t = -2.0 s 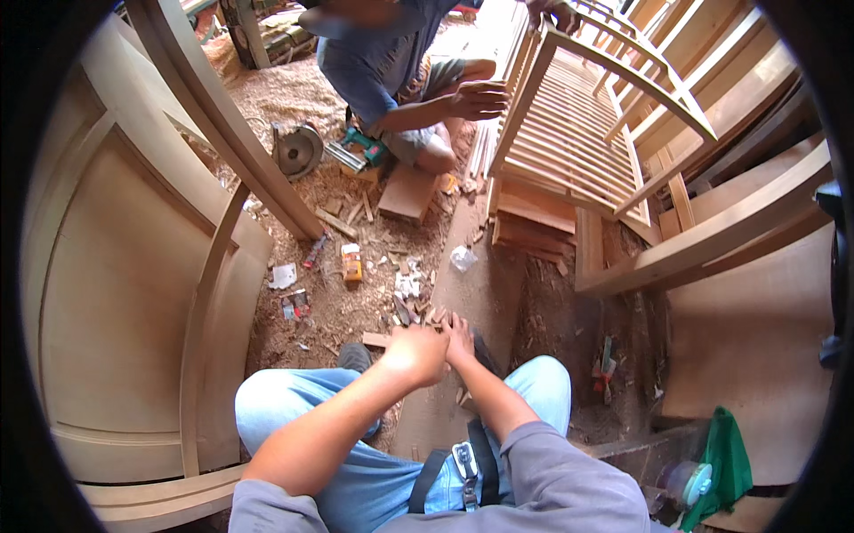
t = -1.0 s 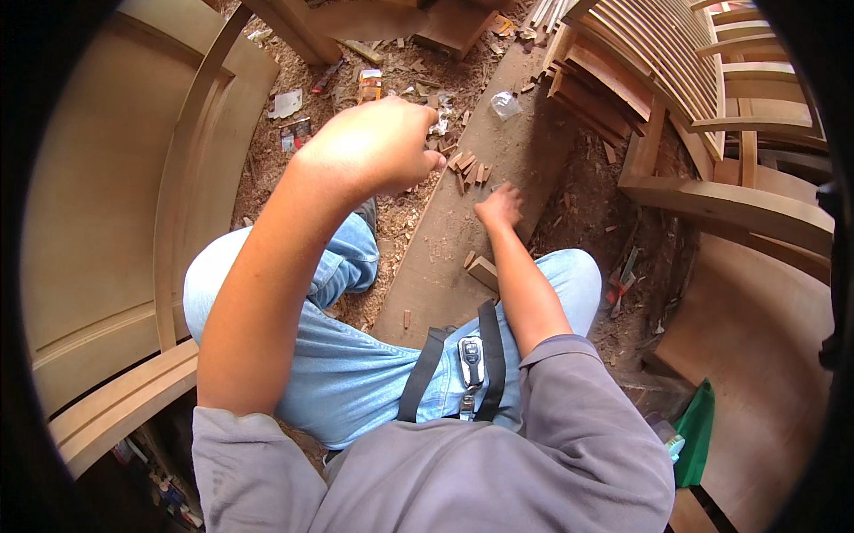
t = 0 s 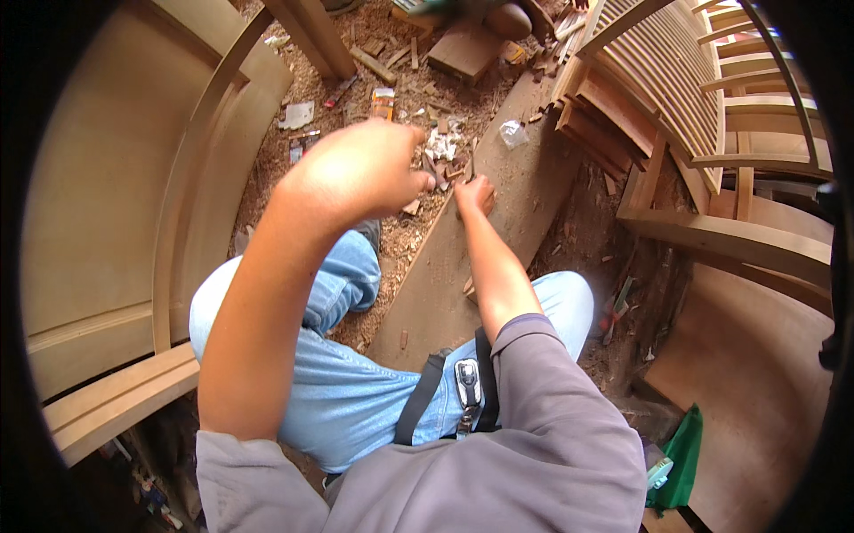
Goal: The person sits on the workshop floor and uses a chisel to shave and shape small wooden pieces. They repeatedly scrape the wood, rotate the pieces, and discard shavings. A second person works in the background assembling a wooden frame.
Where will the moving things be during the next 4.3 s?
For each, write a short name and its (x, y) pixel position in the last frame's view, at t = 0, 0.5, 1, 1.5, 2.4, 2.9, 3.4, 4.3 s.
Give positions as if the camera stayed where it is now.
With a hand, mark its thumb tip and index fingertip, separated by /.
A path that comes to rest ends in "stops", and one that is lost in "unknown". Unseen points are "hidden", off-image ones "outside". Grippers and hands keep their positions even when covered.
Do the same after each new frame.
steel chisel with frayed wooden handle: (470, 191) (485, 197) (707, 312) (770, 374) hidden (740, 452) (720, 309) (708, 421)
small wooden peg: hidden hidden (500, 177) (538, 159) (531, 134) (554, 132) (525, 182) (517, 128)
left hand: (424, 185)/(409, 144) (443, 194)/(434, 155) (495, 195)/(489, 169) (525, 173)/(518, 170) (522, 149)/(525, 134) (545, 136)/(545, 128) (518, 173)/(521, 167) (510, 144)/(507, 142)
right hand: (458, 181)/(472, 183) (466, 191)/(470, 198) (498, 185)/(490, 185) (533, 199)/(529, 172) (530, 230)/(540, 176) (545, 200)/(554, 160) (650, 200)/(636, 189) (540, 197)/(546, 160)

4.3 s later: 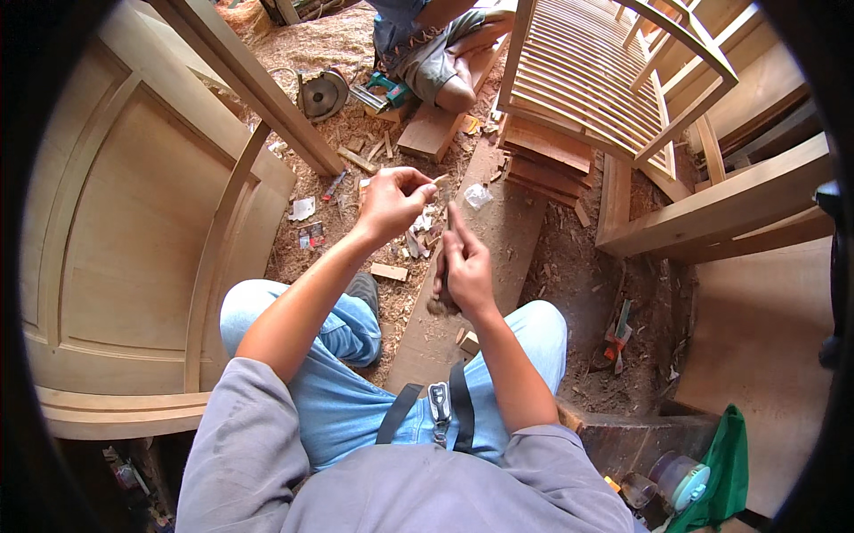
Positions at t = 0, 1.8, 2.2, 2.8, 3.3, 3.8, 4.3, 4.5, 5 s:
steel chisel with frayed wooden handle: (447, 260) (432, 241) (522, 236) (442, 251) (503, 235) (450, 248) (465, 249) (560, 241) (435, 254)
small wooden peg: (436, 181) (438, 180) (437, 176) (425, 181) (423, 175) (429, 183) (429, 186) (411, 197) (397, 195)
left hand: (433, 195)/(433, 195) (428, 192)/(425, 191) (432, 180)/(430, 178) (422, 186)/(426, 187) (422, 180)/(427, 180) (425, 187)/(425, 188) (423, 191)/(419, 193) (408, 202)/(407, 214) (394, 197)/(399, 211)
right hand: (464, 227)/(468, 199) (435, 223)/(435, 204) (529, 220)/(536, 198) (438, 244)/(437, 215) (514, 218)/(522, 192) (445, 241)/(444, 212) (493, 217)/(497, 200) (573, 222)/(580, 213) (433, 239)/(425, 212)

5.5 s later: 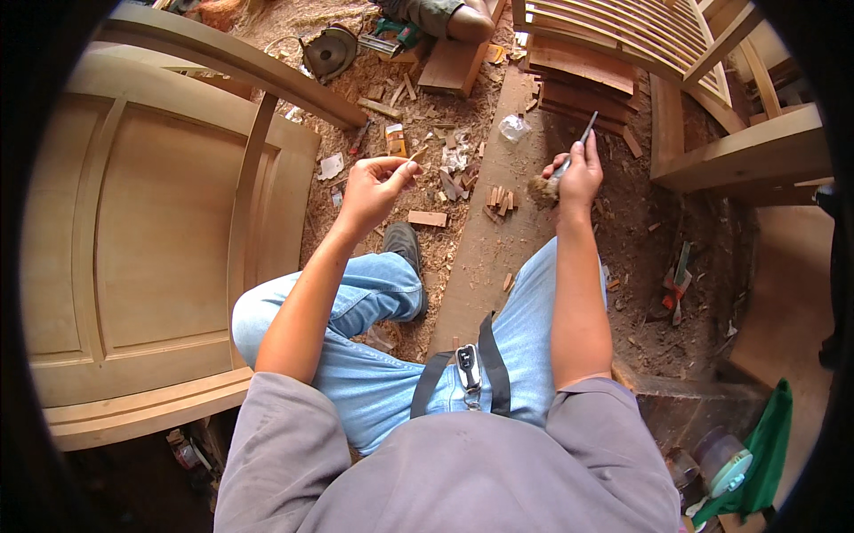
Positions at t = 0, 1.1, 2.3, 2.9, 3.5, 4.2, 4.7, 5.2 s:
steel chisel with frayed wooden handle: (566, 160) (538, 164) (556, 177) (538, 167) (443, 198) (465, 191) (489, 185) (504, 178)
small wooden peg: hidden hidden hidden (479, 152) (405, 110) (428, 139) (445, 171) (472, 185)
left hand: (414, 165)/(418, 167) (426, 173)/(425, 161) (502, 215)/(491, 208) (474, 160)/(475, 156) (395, 124)/(397, 121) (419, 141)/(426, 133) (427, 175)/(438, 165) (464, 193)/(462, 193)
right hand: (573, 140)/(587, 127) (533, 154)/(532, 153) (552, 164)/(549, 166) (530, 163)/(547, 139) (432, 206)/(432, 151) (451, 198)/(455, 140) (455, 194)/(492, 133) (468, 190)/(512, 127)

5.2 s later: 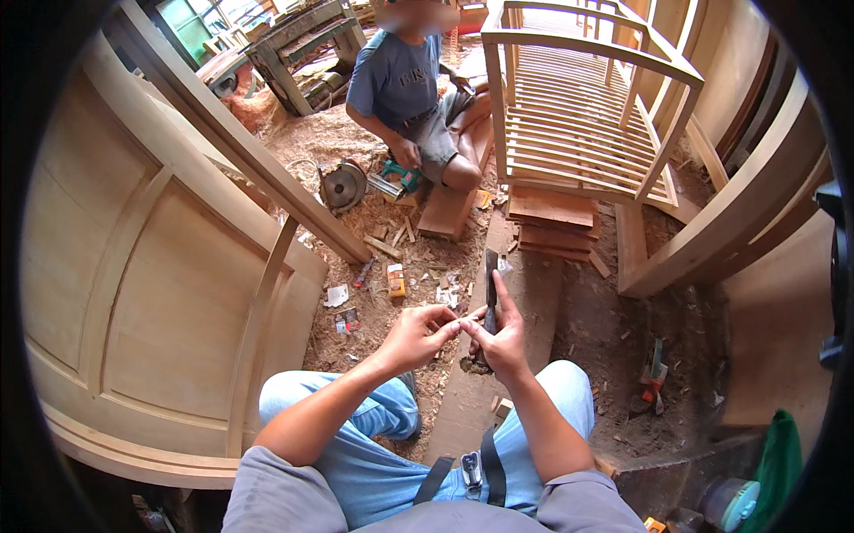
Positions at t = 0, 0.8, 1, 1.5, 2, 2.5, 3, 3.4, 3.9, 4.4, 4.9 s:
steel chisel with frayed wooden handle: (490, 312) (457, 324) (455, 325) (451, 327) (450, 327) (452, 331) (449, 330) (441, 322) (437, 329) (529, 290) (453, 330)
small wooden peg: (466, 318) (420, 276) (420, 276) (416, 278) (416, 276) (419, 279) (416, 278) (417, 273) (418, 281) (428, 297) (412, 263)
left hand: (459, 325)/(457, 324) (416, 282)/(421, 286) (416, 283)/(421, 287) (415, 285)/(418, 289) (415, 284)/(417, 288) (417, 288)/(414, 290) (414, 289)/(410, 291) (415, 280)/(411, 281) (416, 288)/(411, 288) (421, 304)/(417, 303) (410, 269)/(412, 271)
right hand: (463, 322)/(496, 272) (449, 324)/(449, 287) (447, 325)/(445, 288) (444, 330)/(440, 292) (443, 329)/(440, 292) (443, 332)/(440, 296) (440, 331)/(437, 296) (435, 318)/(438, 291) (432, 327)/(432, 299) (529, 274)/(533, 265) (443, 321)/(441, 284)

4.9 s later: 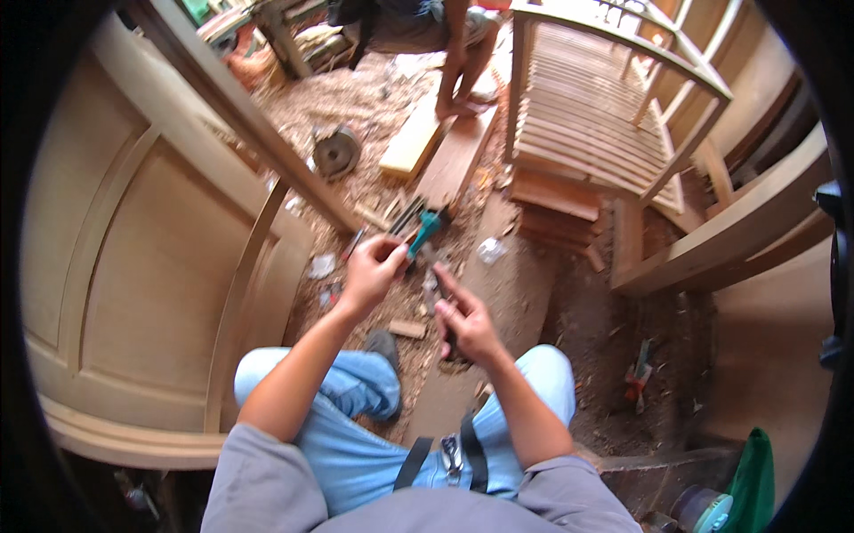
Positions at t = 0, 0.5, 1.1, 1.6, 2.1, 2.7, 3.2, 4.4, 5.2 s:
steel chisel with frayed wooden handle: (446, 314) (443, 308) (439, 308) (516, 290) (443, 310) (554, 280) (446, 309) (446, 306) (474, 305)
small wooden peg: (407, 240) (421, 248) (415, 249) (408, 235) (417, 244) (428, 257) (418, 250) (417, 253) (428, 238)
left hand: (404, 246)/(407, 248) (414, 248)/(418, 255) (416, 250)/(418, 256) (408, 242)/(410, 246) (412, 249)/(416, 256) (423, 261)/(423, 268) (412, 255)/(413, 260) (415, 257)/(412, 258) (423, 246)/(422, 245)
right hand: (437, 305)/(437, 265) (438, 309)/(434, 274) (436, 306)/(436, 273) (519, 267)/(530, 243) (437, 309)/(433, 275) (556, 257)/(565, 233) (441, 306)/(437, 274) (444, 299)/(441, 269) (468, 285)/(466, 254)

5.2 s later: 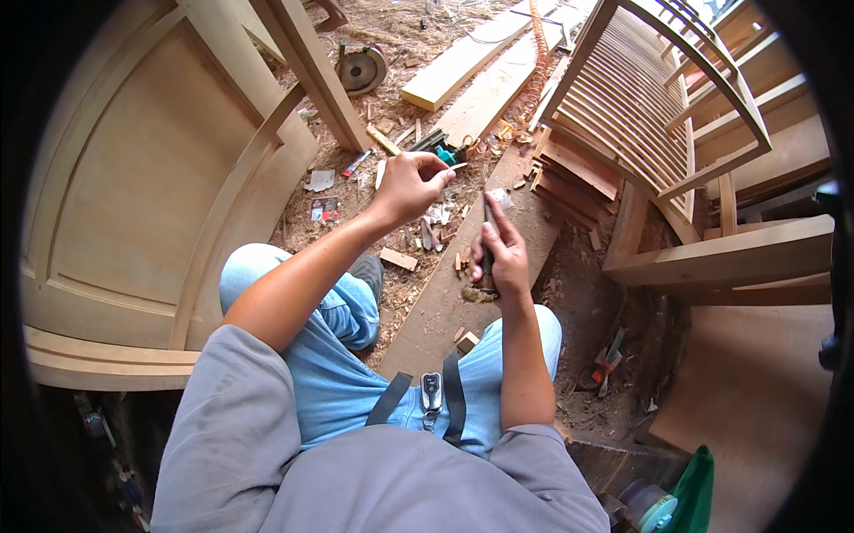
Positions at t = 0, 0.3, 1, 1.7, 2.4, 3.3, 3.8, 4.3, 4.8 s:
steel chisel with frayed wooden handle: (487, 247) (480, 238) (489, 242) (576, 247) (488, 244) (475, 246) (511, 235) (465, 245) (488, 248)
small wooden peg: (456, 168) (464, 171) (452, 165) (474, 188) (455, 165) (467, 174) (481, 234) (460, 172) (467, 164)
left hand: (450, 174)/(447, 174) (464, 176)/(463, 180) (448, 171)/(445, 174) (461, 192)/(458, 195) (456, 174)/(455, 161) (466, 184)/(466, 175) (471, 232)/(476, 225) (458, 179)/(461, 180) (464, 174)/(463, 173)
right hand: (486, 225)/(489, 194) (479, 232)/(482, 202) (490, 228)/(493, 198) (585, 233)/(586, 221) (484, 239)/(491, 204) (473, 240)/(478, 205) (510, 225)/(522, 195) (461, 237)/(466, 204) (493, 231)/(498, 199)

